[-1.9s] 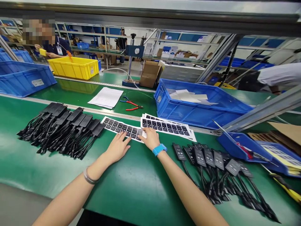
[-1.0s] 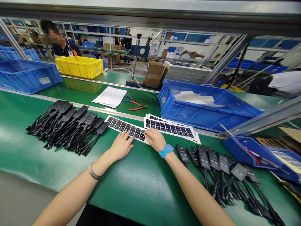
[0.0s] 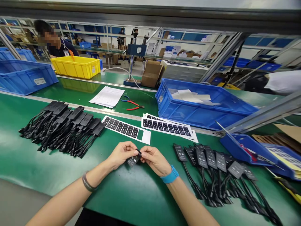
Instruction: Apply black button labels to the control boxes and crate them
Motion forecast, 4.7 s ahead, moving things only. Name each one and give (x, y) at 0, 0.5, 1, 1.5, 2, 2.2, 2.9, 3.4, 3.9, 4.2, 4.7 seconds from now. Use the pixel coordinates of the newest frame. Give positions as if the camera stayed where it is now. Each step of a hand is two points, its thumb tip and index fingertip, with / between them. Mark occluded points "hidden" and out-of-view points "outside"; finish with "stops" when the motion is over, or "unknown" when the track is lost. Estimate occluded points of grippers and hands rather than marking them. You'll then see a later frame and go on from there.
black button label: (134, 159) (134, 161) (134, 160) (134, 160) (133, 152) (135, 153) (130, 141) (131, 144) (137, 144) (141, 146) (141, 146)
black control box with cables: (99, 129) (99, 129) (99, 129) (99, 129) (99, 129) (99, 129) (99, 129) (99, 129) (99, 129) (102, 126) (118, 130)
left hand: (141, 152)/(136, 152) (142, 155)/(137, 153) (141, 155)/(137, 153) (141, 155)/(137, 153) (140, 155)/(139, 148) (141, 158)/(141, 147) (131, 140)/(130, 133) (134, 148)/(135, 138) (120, 138)/(120, 129) (100, 131)/(99, 128) (124, 136)/(121, 130)
right hand: (140, 154)/(140, 154) (142, 156)/(141, 160) (140, 157)/(140, 159) (141, 157)/(141, 159) (140, 151)/(141, 157) (140, 149)/(142, 155) (188, 97)/(191, 102) (137, 142)/(138, 143) (144, 142)/(144, 146) (149, 140)/(149, 145) (149, 141)/(150, 146)

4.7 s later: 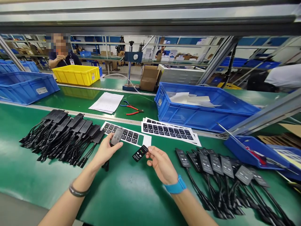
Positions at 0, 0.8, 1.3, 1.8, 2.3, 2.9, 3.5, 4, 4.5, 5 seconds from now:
black button label: (140, 153) (143, 154) (141, 160) (141, 162) (141, 163) (136, 156) (151, 150) (183, 158) stops
black control box with cables: (117, 136) (135, 155) (141, 161) (141, 163) (141, 163) (136, 157) (151, 151) (183, 158) stops
left hand: (123, 142)/(120, 137) (139, 166)/(139, 152) (142, 174)/(144, 156) (143, 174)/(147, 157) (142, 175)/(145, 157) (139, 156)/(138, 153) (134, 154)/(136, 146) (126, 151)/(126, 141) stops
right hand: (148, 147)/(149, 152) (148, 148)/(151, 152) (143, 152)/(146, 154) (143, 153)/(146, 155) (143, 154)/(145, 153) (137, 159)/(134, 145) (152, 157)/(149, 142) (139, 137)/(141, 133) (137, 136)/(139, 132) (141, 135)/(138, 135)

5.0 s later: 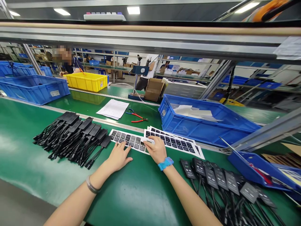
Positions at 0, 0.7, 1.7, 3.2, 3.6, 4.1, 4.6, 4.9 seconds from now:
black button label: (142, 145) (151, 155) (147, 163) (143, 160) (143, 159) (164, 163) (185, 166) (185, 166)
black control box with cables: (106, 141) (106, 141) (145, 165) (142, 162) (142, 160) (164, 163) (185, 166) (185, 166)
left hand: (131, 158)/(131, 147) (112, 144)/(113, 139) (149, 175)/(147, 163) (143, 161)/(142, 158) (144, 159)/(142, 156) (126, 153)/(124, 144) stops
right hand: (146, 143)/(143, 142) (156, 151)/(156, 152) (148, 157)/(148, 159) (139, 169)/(141, 149) (141, 166)/(142, 148) (176, 155)/(172, 146) (134, 140)/(138, 133) (137, 138)/(136, 134)

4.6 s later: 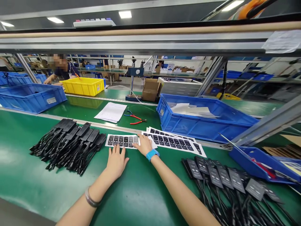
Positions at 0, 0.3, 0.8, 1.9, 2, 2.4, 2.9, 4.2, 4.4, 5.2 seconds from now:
black button label: (136, 141) (136, 141) (136, 146) (136, 146) (141, 141) (151, 154) (151, 160) (148, 168) stops
black control box with cables: hidden hidden hidden hidden hidden (91, 136) (121, 144) (147, 169) stops
left hand: (126, 157)/(124, 148) (127, 157)/(124, 148) (131, 158)/(128, 144) (132, 158)/(128, 146) (133, 158)/(128, 146) (96, 138)/(90, 134) (124, 148)/(121, 141) (150, 182)/(150, 166) (151, 177)/(150, 167) (152, 181)/(150, 169)
right hand: (134, 143)/(137, 136) (137, 140)/(135, 137) (136, 141)/(137, 136) (140, 142)/(138, 143) (147, 138)/(145, 139) (158, 150)/(157, 151) (156, 154)/(157, 155) (148, 161)/(149, 162) (148, 162)/(149, 162) (147, 163)/(150, 158)

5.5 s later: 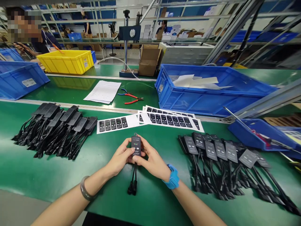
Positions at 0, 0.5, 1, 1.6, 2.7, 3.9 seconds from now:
black button label: (136, 146) (138, 147) (159, 146) (182, 144) stops
black control box with cables: (136, 147) (138, 148) (159, 146) (182, 144) stops
black button label: (124, 122) (124, 122) (124, 122) (125, 123) (140, 136) (140, 149)
black control box with cables: (91, 124) (91, 124) (91, 124) (91, 124) (94, 124) (139, 149)
left hand: (137, 148)/(138, 142) (135, 146)/(137, 137) (116, 138)/(114, 129) (118, 138)/(115, 130) (95, 126)/(98, 119) (141, 157)/(140, 145)
right hand: (133, 155)/(134, 135) (134, 153)/(137, 130) (166, 132)/(163, 124) (128, 122)/(127, 121) (148, 133)/(149, 134) (141, 140)/(144, 142)

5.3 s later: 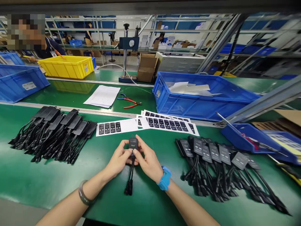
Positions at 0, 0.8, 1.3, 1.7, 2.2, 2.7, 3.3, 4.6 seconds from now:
white sheet of black labels: (123, 126) (123, 126) (123, 130) (121, 137) (125, 146) (127, 147) (124, 142) (120, 138)
black button label: (134, 145) (176, 148) stops
black control box with cables: (134, 146) (176, 148) stops
black button label: (118, 127) (118, 127) (118, 127) (119, 136) (123, 145) (124, 149) (122, 143) (123, 160)
left hand: (135, 148)/(133, 145) (115, 142)/(111, 134) (115, 142)/(112, 136) (115, 135)/(114, 126) (119, 138)/(116, 129) (120, 140)/(118, 133) (116, 135)/(117, 129) (132, 154)/(128, 152)
right hand: (133, 153)/(133, 135) (132, 127)/(129, 124) (121, 128)/(123, 125) (119, 129)/(119, 128) (119, 137)/(121, 133) (121, 135)/(122, 137) (125, 137)/(127, 139) (130, 154)/(131, 157)

